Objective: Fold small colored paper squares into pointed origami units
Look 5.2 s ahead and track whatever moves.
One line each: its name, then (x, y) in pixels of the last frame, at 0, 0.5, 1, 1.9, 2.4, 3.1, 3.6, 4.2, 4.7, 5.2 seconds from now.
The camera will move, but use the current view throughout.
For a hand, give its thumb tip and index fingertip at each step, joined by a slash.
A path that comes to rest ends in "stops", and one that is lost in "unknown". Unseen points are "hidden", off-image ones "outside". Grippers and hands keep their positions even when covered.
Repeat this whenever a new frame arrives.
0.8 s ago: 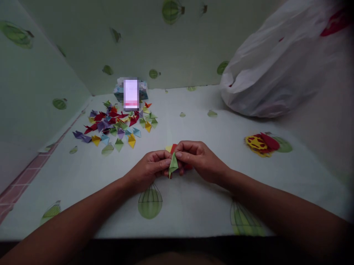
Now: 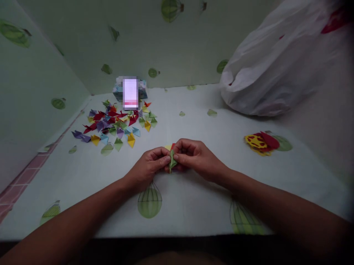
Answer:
green origami paper: (173, 161) (170, 156) (173, 160) (166, 151) (166, 152) (167, 155) (168, 155) (168, 156) (169, 155) (169, 151)
left hand: (173, 158)/(172, 161) (170, 154)/(169, 157) (173, 157)/(172, 162) (166, 150)/(164, 153) (165, 154)/(165, 155) (165, 157)/(167, 159) (165, 157)/(168, 160) (166, 157)/(167, 162) (165, 157)/(167, 159) (162, 154)/(166, 157)
right hand: (170, 156)/(176, 158) (168, 160)/(177, 161) (172, 152)/(177, 157) (171, 155)/(175, 156) (170, 155)/(172, 160) (170, 155)/(171, 154) (172, 158)/(173, 164) (171, 159)/(174, 166) (174, 158)/(176, 161) (172, 155)/(175, 155)

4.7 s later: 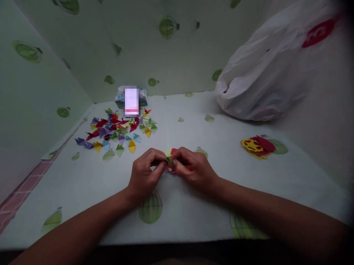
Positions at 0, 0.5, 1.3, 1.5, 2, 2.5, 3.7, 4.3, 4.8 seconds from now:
green origami paper: (169, 160) (169, 156) (171, 158) (171, 159) (174, 166) (171, 170) stops
left hand: (165, 162)/(166, 164) (162, 159)/(165, 162) (164, 161)/(166, 162) (168, 159)/(165, 159) (172, 161)/(171, 161) stops

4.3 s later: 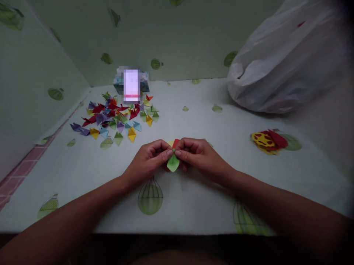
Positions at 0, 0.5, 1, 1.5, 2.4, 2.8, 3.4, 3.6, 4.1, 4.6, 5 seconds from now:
left hand: (176, 152)/(173, 157) (176, 151)/(173, 156) (176, 153)/(174, 158) (177, 158)/(174, 158) (178, 157)/(173, 159) (174, 150)/(169, 152) (169, 147)/(167, 151) (170, 148)/(168, 153) (172, 151)/(169, 154) (174, 153)/(169, 149) (175, 152)/(172, 150)

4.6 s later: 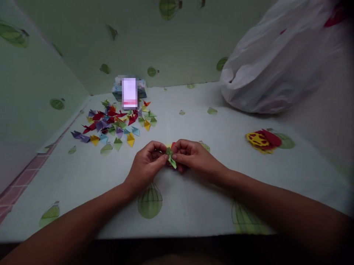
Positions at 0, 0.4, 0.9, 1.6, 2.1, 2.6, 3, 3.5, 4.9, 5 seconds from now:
green origami paper: (171, 158) (171, 159) (170, 159) (170, 161) (170, 162) (171, 163) (170, 166) (171, 168) (167, 152) (167, 155)
left hand: (171, 155)/(166, 152) (172, 154)/(169, 153) (170, 153)/(168, 155) (171, 155)/(168, 156) (172, 156)/(168, 158) (173, 157)/(168, 158) (176, 159)/(171, 161) (176, 161)/(172, 164) (171, 156)/(169, 150) (169, 152)/(170, 151)

